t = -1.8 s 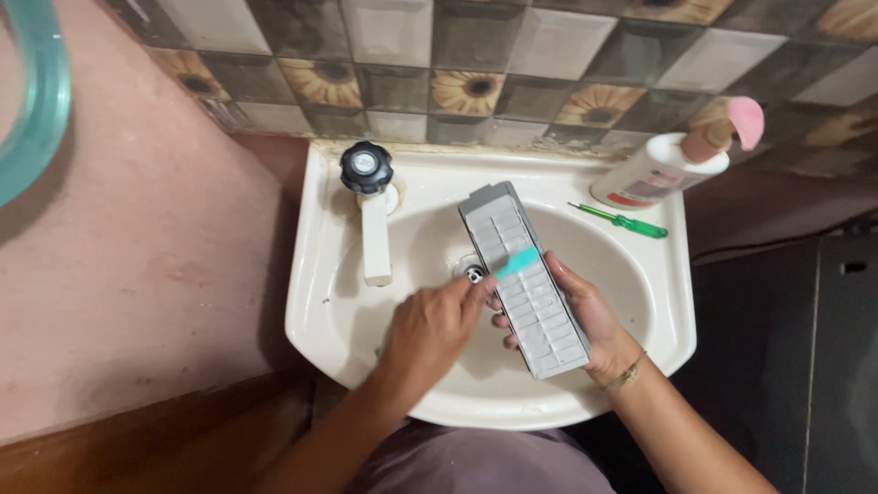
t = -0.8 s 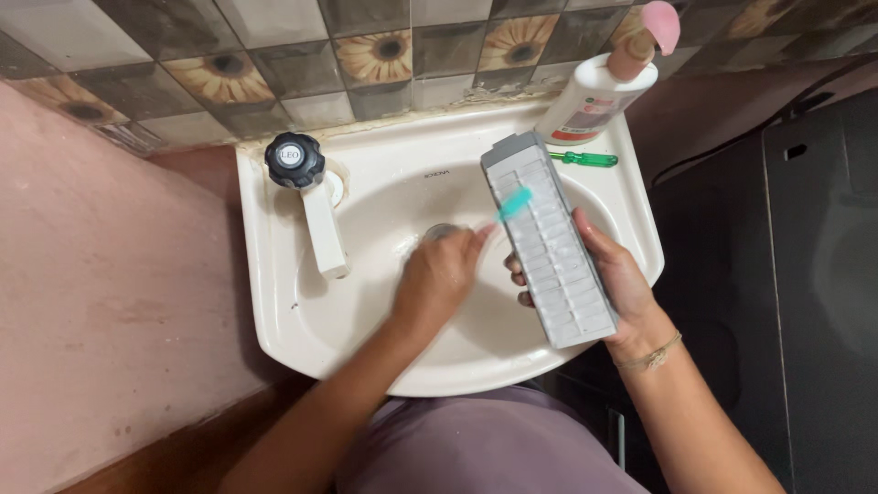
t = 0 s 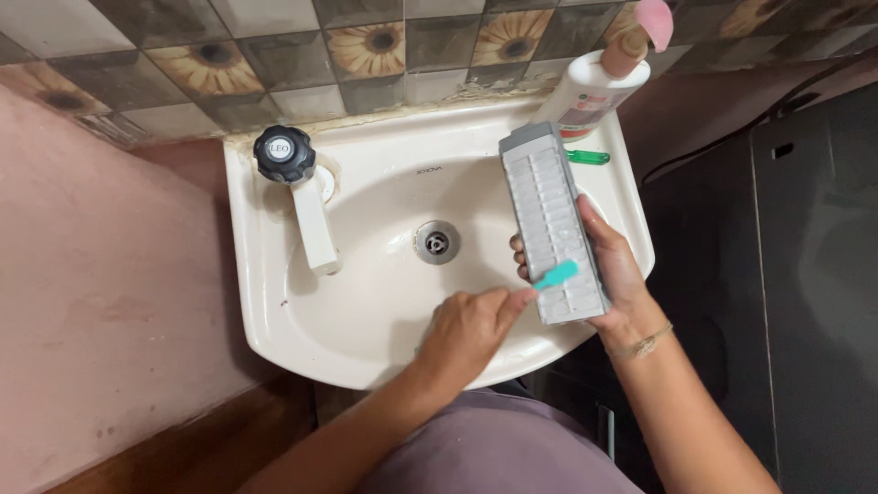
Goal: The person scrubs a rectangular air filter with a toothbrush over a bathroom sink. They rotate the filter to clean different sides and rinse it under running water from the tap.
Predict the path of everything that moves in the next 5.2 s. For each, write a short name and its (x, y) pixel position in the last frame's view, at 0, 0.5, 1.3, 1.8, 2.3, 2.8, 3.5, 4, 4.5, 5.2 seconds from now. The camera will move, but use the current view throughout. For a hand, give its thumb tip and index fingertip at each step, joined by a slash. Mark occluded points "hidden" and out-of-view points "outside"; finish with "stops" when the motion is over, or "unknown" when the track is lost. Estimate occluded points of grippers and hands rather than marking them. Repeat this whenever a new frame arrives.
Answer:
gray rectangular mesh filter: (553, 224) (530, 218) (488, 188) (488, 186) (470, 202) (466, 198) (497, 241) (529, 225) (512, 241) (524, 233)
turquoise toothbrush: (530, 290) (528, 279) (487, 289) (466, 296) (457, 291) (457, 264) (457, 205) (493, 243) (467, 181) (467, 182)
left hand: (525, 287)/(497, 315) (523, 286)/(493, 311) (487, 298)/(451, 323) (466, 305)/(423, 325) (474, 297)/(431, 311) (456, 271)/(418, 300) (452, 214)/(430, 251) (492, 250)/(458, 282) (465, 189)/(439, 225) (466, 193)/(428, 231)
right hand: (584, 196)/(523, 206) (559, 192)/(505, 203) (519, 162)/(468, 180) (517, 157)/(461, 176) (496, 173)/(445, 196) (500, 172)/(443, 190) (526, 212)/(472, 234) (560, 199)/(506, 211) (542, 216)/(491, 228) (554, 209)/(501, 218)

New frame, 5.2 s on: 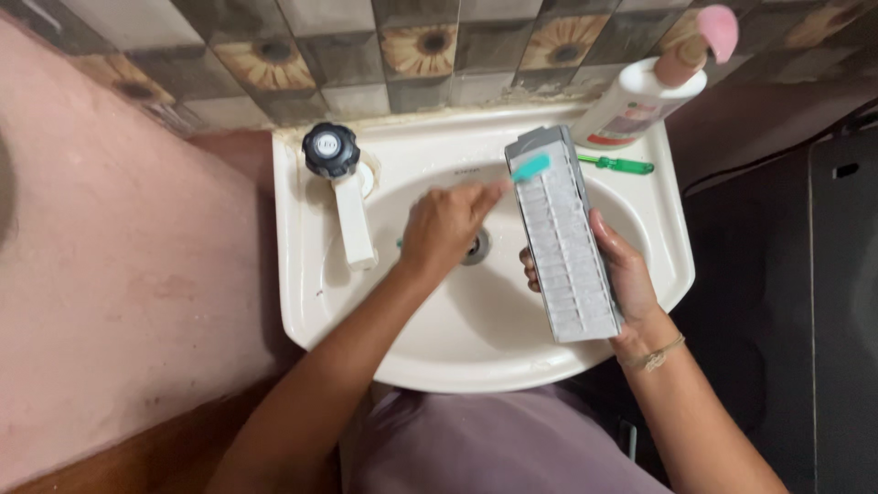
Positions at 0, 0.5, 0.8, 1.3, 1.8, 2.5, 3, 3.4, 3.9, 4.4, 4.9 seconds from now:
gray rectangular mesh filter: (562, 235) (554, 237) (551, 237) (548, 235) (559, 228) (554, 221) (565, 204) (536, 206) (559, 212) (533, 226) (525, 224)
turquoise toothbrush: (508, 180) (516, 184) (522, 198) (517, 206) (529, 238) (525, 239) (507, 297) (523, 292) (500, 290) (494, 283) (501, 276)
left hand: (505, 190)/(464, 226) (514, 189)/(488, 218) (522, 205)/(489, 230) (516, 213)/(481, 240) (530, 245)/(492, 264) (521, 244)/(494, 263) (511, 304)/(464, 324) (531, 301)/(488, 312) (518, 298)/(466, 309) (514, 296)/(465, 303) (520, 284)/(472, 293)
right hand: (596, 212)/(540, 218) (585, 214)/(530, 224) (578, 213)/(530, 223) (578, 204)/(526, 219) (590, 200)/(542, 208) (584, 197)/(538, 201) (593, 185)/(547, 185) (569, 190)/(523, 194) (593, 189)/(533, 195) (566, 206)/(515, 210) (556, 203)/(512, 212)

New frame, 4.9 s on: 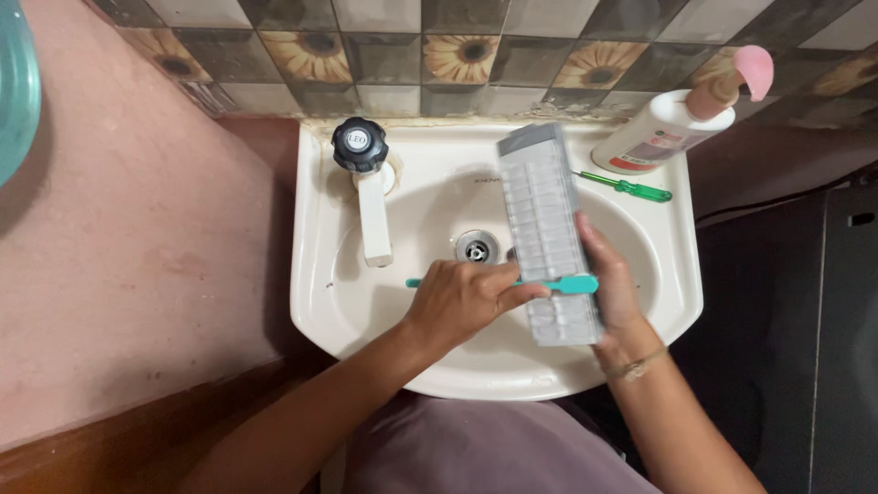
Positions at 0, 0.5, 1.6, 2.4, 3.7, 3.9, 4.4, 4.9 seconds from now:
gray rectangular mesh filter: (549, 235) (578, 242) (604, 237) (586, 237) (571, 237) (561, 246) (555, 241) (532, 218)
turquoise toothbrush: (521, 284) (508, 273) (545, 251) (539, 233) (463, 221) (492, 208) (497, 226) (449, 205)
left hand: (540, 294)/(490, 298) (530, 284)/(483, 288) (550, 256)/(501, 268) (539, 235)/(493, 252) (466, 220)/(440, 259) (488, 215)/(465, 245) (504, 236)/(478, 253) (472, 187)/(475, 190)
right hand: (583, 217)/(537, 222) (613, 225)/(560, 224) (646, 215)/(586, 212) (624, 222)/(574, 221) (589, 230)/(556, 234) (552, 279)/(549, 215) (546, 278)/(558, 213) (519, 284)/(560, 190)

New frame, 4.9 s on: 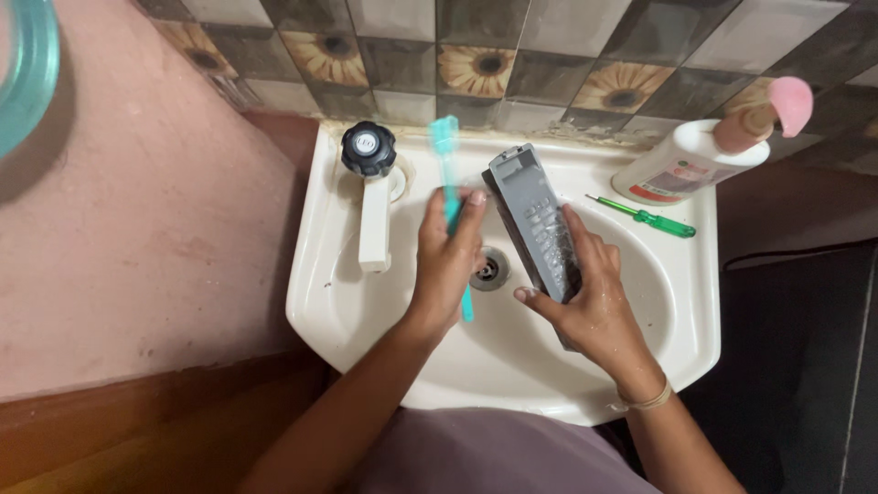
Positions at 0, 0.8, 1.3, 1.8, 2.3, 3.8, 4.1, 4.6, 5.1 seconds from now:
gray rectangular mesh filter: (536, 233) (487, 201) (438, 201) (365, 237) (288, 315) (278, 345) (299, 341) (406, 309) (550, 233)
turquoise toothbrush: (453, 213) (426, 157) (380, 180) (292, 233) (196, 323) (188, 355) (215, 349) (326, 317) (424, 271)
black tap knob: (368, 148) (368, 148) (368, 148) (368, 148) (279, 83) (372, 132) stops
left hand: (476, 195)/(481, 200) (472, 136)/(467, 149) (431, 165)/(415, 158) (337, 206)/(335, 199) (215, 281)/(233, 270) (204, 316)/(219, 294) (229, 308)/(252, 296) (362, 301)/(364, 299) (413, 259)/(410, 245)
right hand: (518, 300)/(568, 206) (524, 326)/(494, 293) (615, 264)/(593, 259) (464, 240)/(453, 217) (247, 133)/(255, 102) (365, 274)/(378, 281) (385, 279)/(378, 280) (428, 321)/(416, 304) (535, 262)/(535, 243)

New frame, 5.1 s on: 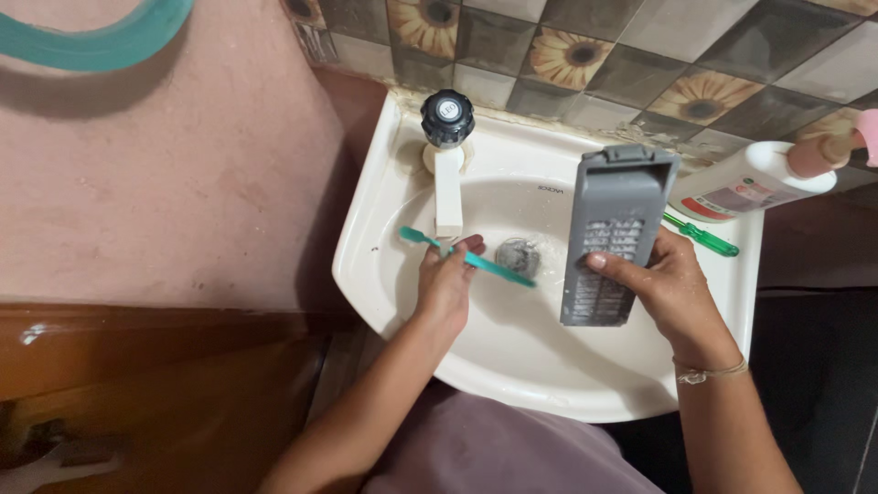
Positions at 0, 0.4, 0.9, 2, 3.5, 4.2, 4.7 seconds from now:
gray rectangular mesh filter: (613, 236) (617, 236) (537, 281) (560, 288) (599, 304) (548, 272) (566, 265)
turquoise toothbrush: (468, 257) (478, 280) (468, 225) (475, 240) (626, 290) (559, 329) (558, 309)
left hand: (461, 243)/(458, 230) (455, 230)/(464, 234) (481, 242)/(487, 242) (445, 235)/(451, 221) (622, 281)/(583, 247) (506, 258)/(502, 261) (520, 258)/(519, 256)
right hand: (594, 261)/(595, 244) (597, 264)/(601, 242) (541, 297)/(530, 282) (556, 296)/(545, 291) (592, 310)/(586, 285) (561, 357)/(566, 323) (560, 363)/(566, 319)

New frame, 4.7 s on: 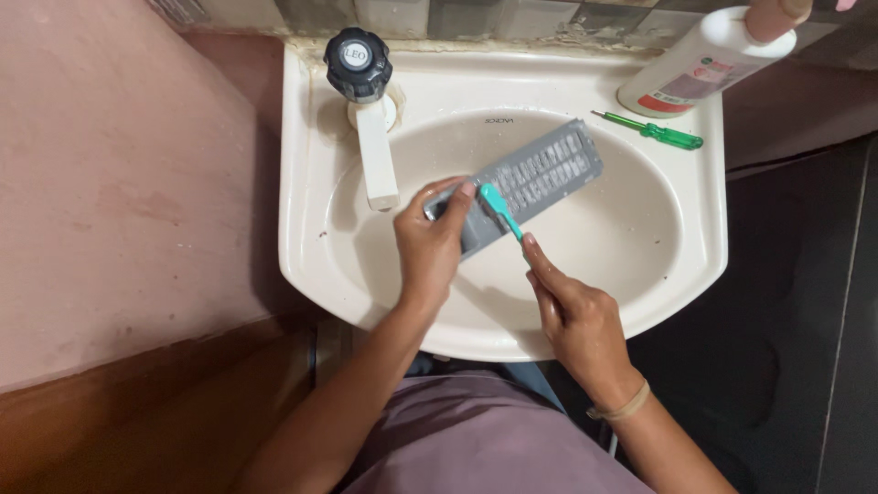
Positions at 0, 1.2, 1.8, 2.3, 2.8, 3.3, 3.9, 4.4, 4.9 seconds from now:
gray rectangular mesh filter: (517, 185) (546, 152) (538, 158) (526, 144) (551, 141) (553, 147) (543, 146) (563, 145) (545, 142)
turquoise toothbrush: (519, 236) (576, 225) (552, 201) (555, 214) (549, 188) (554, 178) (547, 177) (556, 174) (570, 199)
left hand: (466, 191)/(466, 188) (497, 157)/(492, 152) (484, 157)/(480, 154) (481, 153)/(478, 150) (488, 152)/(486, 150) (494, 150)/(488, 148) (484, 155)/(481, 152) (502, 144)/(497, 141) (496, 149)/(490, 148)
right hand: (533, 290)/(529, 244) (586, 258)/(582, 212) (569, 242)/(558, 203) (572, 252)/(564, 210) (570, 249)/(562, 203) (569, 232)/(565, 190) (566, 238)/(560, 191) (570, 225)/(564, 181) (579, 239)/(571, 191)

